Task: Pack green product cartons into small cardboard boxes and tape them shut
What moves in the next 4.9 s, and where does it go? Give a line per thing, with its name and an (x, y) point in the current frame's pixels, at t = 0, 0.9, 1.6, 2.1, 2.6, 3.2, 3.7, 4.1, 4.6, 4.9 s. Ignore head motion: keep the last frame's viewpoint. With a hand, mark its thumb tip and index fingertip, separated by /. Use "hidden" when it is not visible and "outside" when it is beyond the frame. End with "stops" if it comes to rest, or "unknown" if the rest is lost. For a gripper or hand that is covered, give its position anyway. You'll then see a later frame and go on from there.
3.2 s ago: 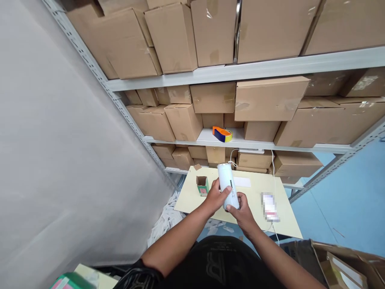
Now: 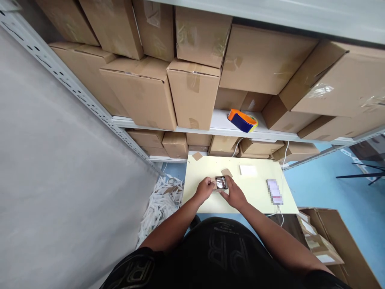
green product carton: (221, 184) (221, 185) (202, 164) stops
orange and blue tape dispenser: (242, 120) (242, 120) (242, 120) (242, 120) (242, 120) (243, 119) (245, 156) (240, 191) (245, 199) (250, 201)
left hand: (215, 182)/(213, 184) (216, 187)/(215, 181) (202, 169)/(200, 160) (198, 175)/(195, 166) (211, 202)/(212, 200) (231, 200)/(231, 198) (225, 230)/(222, 226) (214, 256)/(212, 247) (205, 287)/(203, 275) outside/(206, 286)
right hand: (221, 190)/(224, 176) (223, 193)/(223, 184) (200, 171)/(203, 165) (207, 179)/(209, 174) (241, 201)/(240, 200) (251, 128)/(252, 120) (253, 169)/(252, 165) (245, 200)/(243, 195) (246, 208)/(245, 199) (226, 218)/(225, 214)

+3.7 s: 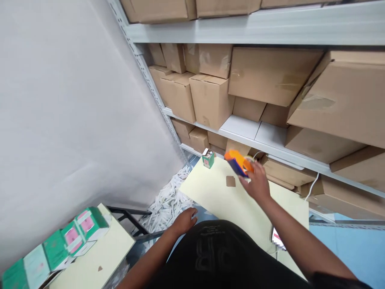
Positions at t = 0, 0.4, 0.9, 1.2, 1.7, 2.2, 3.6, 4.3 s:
orange and blue tape dispenser: (239, 163) (234, 200) (238, 202) (241, 204) stops
left hand: (196, 219)/(197, 216) (178, 230)/(181, 226) (161, 244)/(165, 238) (159, 253)/(162, 245) outside/(143, 280) outside outside unknown
right hand: (240, 177)/(243, 174) (233, 212)/(234, 208) (226, 217)/(232, 210) (202, 211)/(206, 209) (180, 232)/(185, 231) outside outside outside

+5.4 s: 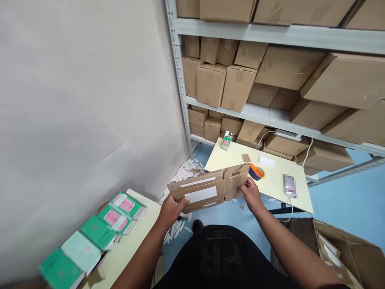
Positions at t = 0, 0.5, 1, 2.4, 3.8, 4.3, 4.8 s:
orange and blue tape dispenser: (256, 172) (256, 172) (256, 172) (253, 171) (236, 154) (237, 156) (238, 157)
small cardboard box with white labels: (209, 187) (232, 160) (241, 158) (235, 153) (235, 155) (236, 156) (237, 159)
left hand: (188, 198)/(184, 192) (218, 164)/(214, 154) (225, 160)/(227, 155) (225, 152)/(227, 152) (227, 143)/(227, 149) (219, 148)/(218, 151) (222, 153)/(223, 151)
right hand: (239, 186)/(239, 181) (250, 170)/(249, 163) (258, 156)/(253, 155) (256, 166)/(255, 168) (237, 143)/(245, 151) (237, 146)/(244, 154) (237, 148)/(243, 156)

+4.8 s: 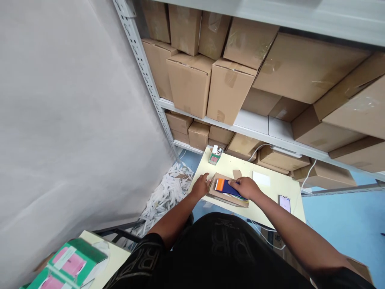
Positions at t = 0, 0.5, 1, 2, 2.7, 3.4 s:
orange and blue tape dispenser: (229, 188) (230, 185) (280, 202) (263, 197) (267, 198) (267, 198)
small cardboard box with white labels: (227, 193) (231, 191) (235, 187) (238, 192) (233, 191) (236, 184)
left hand: (209, 181)/(210, 176) (223, 199)/(225, 174) (224, 195)/(226, 174) (222, 188)/(219, 173) (216, 189)/(214, 186) (217, 179)/(217, 179)
right hand: (227, 182)/(235, 189) (230, 178)/(237, 187) (277, 193)/(285, 206) (259, 199)/(261, 201) unknown

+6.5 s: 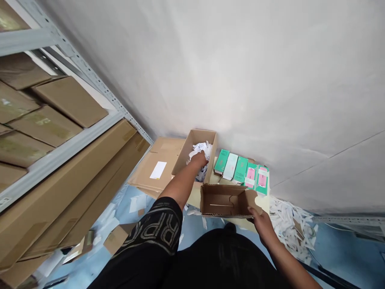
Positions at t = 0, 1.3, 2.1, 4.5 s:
small cardboard box with white labels: (227, 201) (198, 199) (273, 252) outside
handful of white paper scraps: (203, 153) (186, 193) (257, 237) outside
left hand: (207, 163)/(203, 154) (183, 194)/(191, 190) (254, 234)/(257, 215) outside
right hand: (248, 207)/(246, 205) (219, 209)/(221, 209) outside/(296, 281) unknown

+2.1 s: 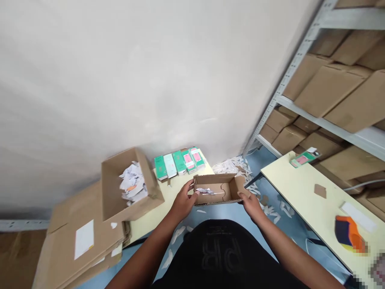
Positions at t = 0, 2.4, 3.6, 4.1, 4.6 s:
green product carton: (304, 158) (343, 149) (312, 170) (308, 177) (268, 182)
small cardboard box with white labels: (218, 189) (319, 166) (307, 174) (305, 179) (269, 183)
handful of white paper scraps: (206, 191) (312, 161) hidden hidden hidden
left hand: (198, 190)/(196, 179) (316, 146)/(309, 142) (292, 163)/(289, 164) (293, 177)/(287, 172) (256, 188)/(249, 186)
right hand: (239, 192)/(236, 192) (346, 173)/(337, 175) (324, 187)/(319, 189) (320, 187)/(316, 190) unknown

